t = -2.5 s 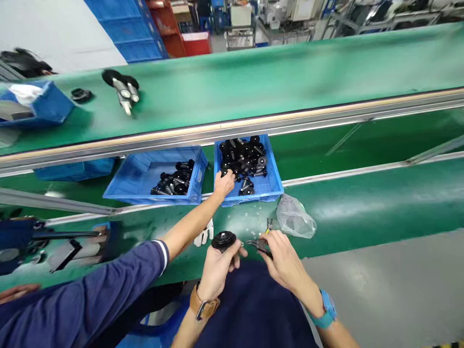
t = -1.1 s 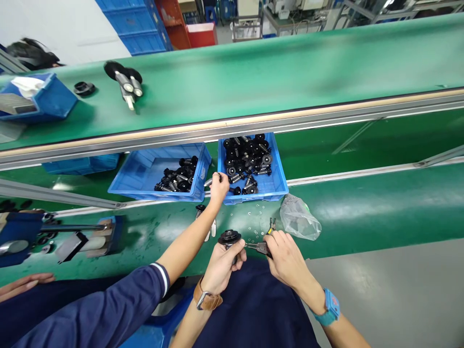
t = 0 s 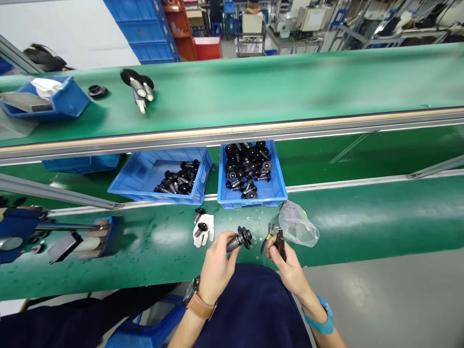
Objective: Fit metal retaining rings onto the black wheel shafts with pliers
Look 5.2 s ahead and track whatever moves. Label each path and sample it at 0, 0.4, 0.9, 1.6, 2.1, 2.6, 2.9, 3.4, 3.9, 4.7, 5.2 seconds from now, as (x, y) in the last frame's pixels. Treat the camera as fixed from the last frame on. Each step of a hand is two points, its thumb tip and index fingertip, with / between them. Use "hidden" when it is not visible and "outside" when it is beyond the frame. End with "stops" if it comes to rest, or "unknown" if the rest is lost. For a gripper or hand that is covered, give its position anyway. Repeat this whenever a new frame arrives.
black wheel with metal shaft: (241, 239) (245, 243) (248, 252) (232, 251) (235, 254) stops
black-handled pliers: (280, 243) (273, 243) (266, 246) (266, 250) (260, 261) (259, 264) (259, 265) (259, 265) (259, 264) (258, 264) (260, 259)
left hand: (237, 245)/(237, 237) (239, 251)/(240, 243) (241, 260)/(243, 260) (234, 260)/(233, 243) (239, 259)/(233, 245) (236, 256)/(230, 247) (236, 256)/(230, 248) (236, 256)/(229, 249) (237, 257)/(229, 249) (237, 257)/(227, 252) (235, 261)/(242, 248)
right hand: (271, 246)/(269, 253) (262, 247)/(259, 237) (253, 264)/(250, 240) (260, 251)/(258, 247) (266, 263)/(264, 260) (273, 270)/(269, 269) (274, 272)/(269, 271) (274, 272)/(269, 270) (274, 273)/(267, 269) (276, 274)/(268, 270) (277, 261)/(270, 262)

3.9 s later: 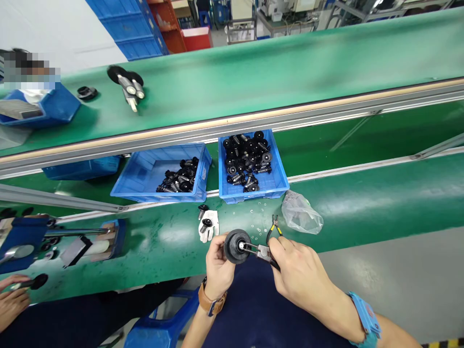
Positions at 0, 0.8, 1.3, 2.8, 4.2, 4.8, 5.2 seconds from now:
black wheel with metal shaft: (237, 246) (237, 247) (239, 247) (232, 241) (229, 237) (230, 241) (231, 244)
black-handled pliers: (264, 253) (263, 252) (264, 248) (254, 254) (295, 231) stops
yellow-and-black pliers: (275, 226) (275, 226) (275, 226) (275, 226) (275, 226) (274, 229) (256, 246)
left hand: (242, 248)/(234, 241) (242, 249)/(232, 244) (240, 253)/(247, 240) (234, 242)/(237, 238) (239, 239)/(233, 230) (237, 243)/(235, 232) (237, 248)/(237, 235)
right hand: (280, 261)/(273, 257) (282, 262)/(273, 259) (282, 250)/(275, 251) (268, 264)/(263, 264) (286, 232)/(293, 230) (274, 235)/(271, 233) (269, 258)/(264, 241)

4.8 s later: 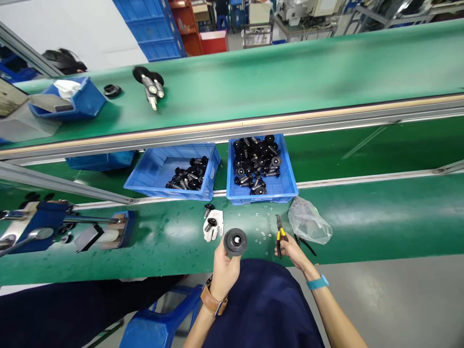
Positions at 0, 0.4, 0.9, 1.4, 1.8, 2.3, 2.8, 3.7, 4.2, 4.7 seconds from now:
black wheel with metal shaft: (235, 242) (236, 245) (237, 249) (238, 249) (239, 249) (239, 250) (248, 243) (255, 253) (236, 234) (178, 182)
yellow-and-black pliers: (281, 234) (276, 254) (270, 257) (270, 257) (273, 257) (273, 259) (277, 239) (268, 247) (262, 235) (282, 237)
left hand: (242, 244)/(241, 234) (243, 250)/(243, 237) (241, 252)/(242, 237) (242, 251)/(244, 238) (242, 251)/(245, 239) (239, 251)/(247, 242) (245, 249)/(246, 239) (249, 261)/(249, 257) (239, 239)/(233, 236) (184, 175)/(186, 179)
right hand: (279, 240)/(276, 237) (275, 263)/(270, 246) (275, 264)/(270, 249) (276, 264)/(271, 248) (279, 264)/(272, 250) (285, 262)/(279, 262) (270, 242)/(264, 227) (257, 270)/(253, 239) (262, 246)/(256, 224) (278, 238)/(280, 239)

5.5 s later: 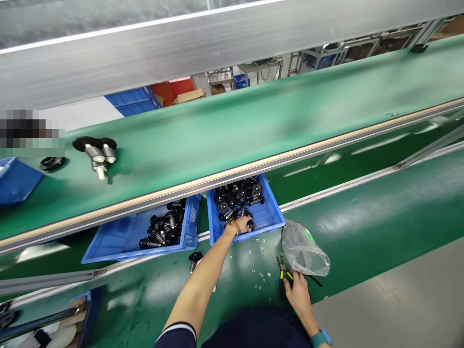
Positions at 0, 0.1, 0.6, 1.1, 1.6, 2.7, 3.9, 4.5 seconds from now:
black wheel with metal shaft: (249, 225) (249, 224) (247, 244) (250, 283) (255, 327) (260, 334) (256, 308) (258, 308)
left hand: (255, 218)/(253, 217) (255, 218)/(253, 218) (247, 234)/(245, 247) (256, 288)/(254, 277) (253, 330)/(248, 323) (255, 340)/(252, 333) (251, 315)/(247, 304) (252, 314)/(251, 308)
right hand: (286, 277)/(288, 269) (286, 279)/(286, 273) (255, 267)/(258, 242) (259, 300)/(251, 276) (289, 289)/(263, 291) outside/(254, 306) (287, 292)/(262, 281) (260, 334)/(252, 288)

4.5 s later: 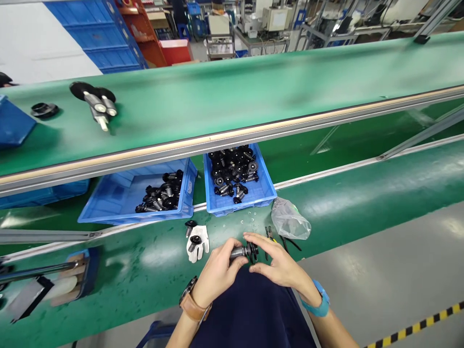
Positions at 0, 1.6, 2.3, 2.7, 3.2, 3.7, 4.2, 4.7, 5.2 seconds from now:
black wheel with metal shaft: (248, 251) (203, 240) (200, 237) stops
black wheel with metal shaft: hidden hidden hidden (241, 193) (238, 191) (238, 191) (249, 207) (245, 243) (238, 249)
left hand: (243, 256)/(242, 253) (207, 241)/(205, 245) (214, 208)/(215, 204) (244, 197)/(241, 194) (245, 198)/(243, 194) (242, 195)/(238, 192) (247, 214)/(247, 209) (241, 251)/(240, 243) (235, 256)/(231, 249)
right hand: (248, 268)/(244, 238) (249, 235)/(246, 236) unknown

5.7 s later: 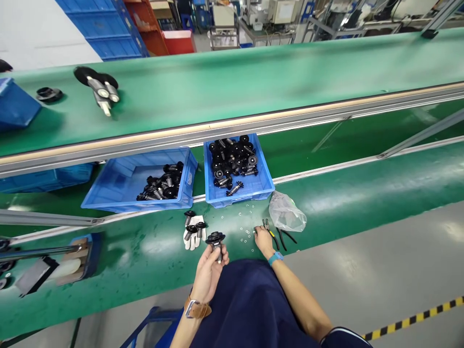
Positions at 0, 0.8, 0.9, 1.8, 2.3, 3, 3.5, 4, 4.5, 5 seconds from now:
black wheel with metal shaft: (216, 241) (214, 244) (214, 244) (215, 246) (217, 243) (223, 247) (232, 246) (233, 244) (224, 239) (220, 240)
small metal retaining ring: hidden hidden hidden hidden hidden hidden (247, 251) (247, 250) (239, 242) (235, 244)
left hand: (220, 248)/(222, 244) (227, 245)/(224, 248) (226, 245)/(224, 248) (227, 247)/(225, 249) (229, 245)/(225, 247) (238, 249)/(232, 255) (248, 249)/(243, 256) (250, 247)/(241, 259) (240, 238)/(233, 254) (237, 240)/(230, 253)
right hand: (252, 235)/(254, 230) (247, 235)/(249, 231) (247, 235)/(249, 230) (260, 252)/(257, 243) (259, 259)/(257, 248) (257, 261)/(259, 264) (255, 257)/(248, 254) (255, 256)/(248, 253) (280, 239)/(283, 230) (281, 241)/(284, 235)

